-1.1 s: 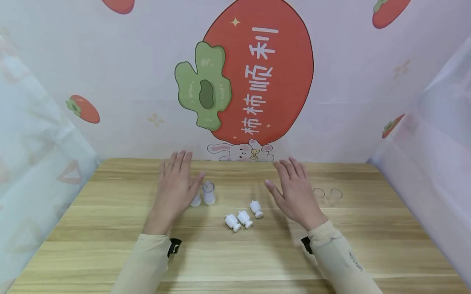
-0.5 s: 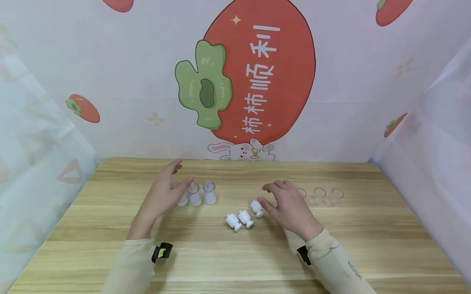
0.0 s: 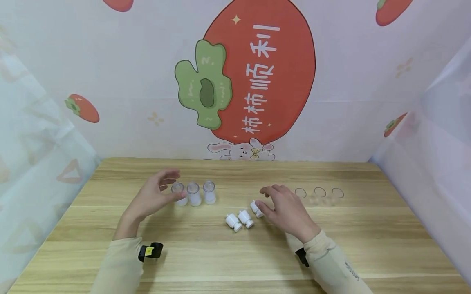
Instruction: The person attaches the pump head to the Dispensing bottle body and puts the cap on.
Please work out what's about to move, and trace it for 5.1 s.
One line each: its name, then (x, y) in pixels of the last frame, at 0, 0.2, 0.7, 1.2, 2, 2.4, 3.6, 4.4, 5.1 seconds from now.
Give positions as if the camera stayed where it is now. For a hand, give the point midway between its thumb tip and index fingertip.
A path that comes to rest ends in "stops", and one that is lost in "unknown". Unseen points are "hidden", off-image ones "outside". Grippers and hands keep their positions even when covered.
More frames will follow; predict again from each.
clear dispensing bottle body: (180, 194) (180, 194) (179, 194) (179, 193) (175, 188) (173, 181) (191, 178) (202, 177) (206, 177)
left hand: (178, 183) (178, 186) (178, 191) (180, 194) (175, 188) (174, 182) (191, 179) (203, 178) (208, 178)

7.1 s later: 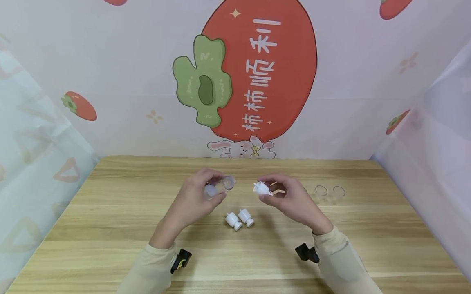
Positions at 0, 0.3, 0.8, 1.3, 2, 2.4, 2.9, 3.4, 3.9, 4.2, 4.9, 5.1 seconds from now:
clear dispensing bottle body: (219, 186) (219, 186) (222, 189) (222, 189) (223, 190) (226, 194) (228, 197) (230, 199) stops
white pump head: (262, 189) (265, 188) (265, 188) (265, 187) (265, 187) (263, 189) (261, 191) (259, 193) (257, 195) stops
left hand: (221, 188) (222, 188) (224, 189) (224, 190) (224, 192) (226, 197) (227, 200) (229, 202) (231, 203) stops
right hand: (255, 191) (258, 190) (257, 190) (258, 189) (257, 190) (255, 192) (253, 194) (250, 196) (248, 199) stops

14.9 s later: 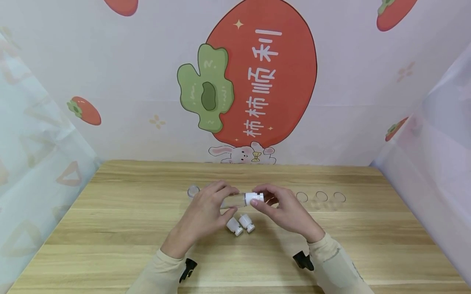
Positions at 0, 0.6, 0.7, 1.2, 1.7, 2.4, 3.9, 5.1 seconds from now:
right hand: (248, 200) (248, 202) (247, 203) (247, 201) (247, 203) (246, 202) (273, 196) (290, 197)

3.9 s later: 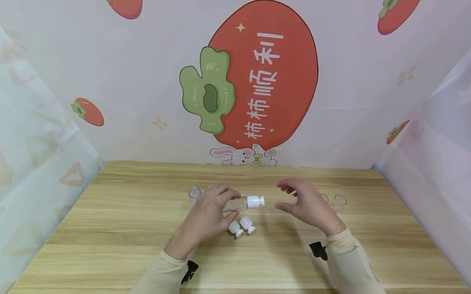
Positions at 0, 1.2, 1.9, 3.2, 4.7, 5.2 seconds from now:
clear plastic cap: (302, 201) (302, 201) (299, 200) (281, 191) (270, 195) (268, 195)
right hand: (274, 198) (291, 199) (292, 199) (279, 190) (269, 195) (268, 196)

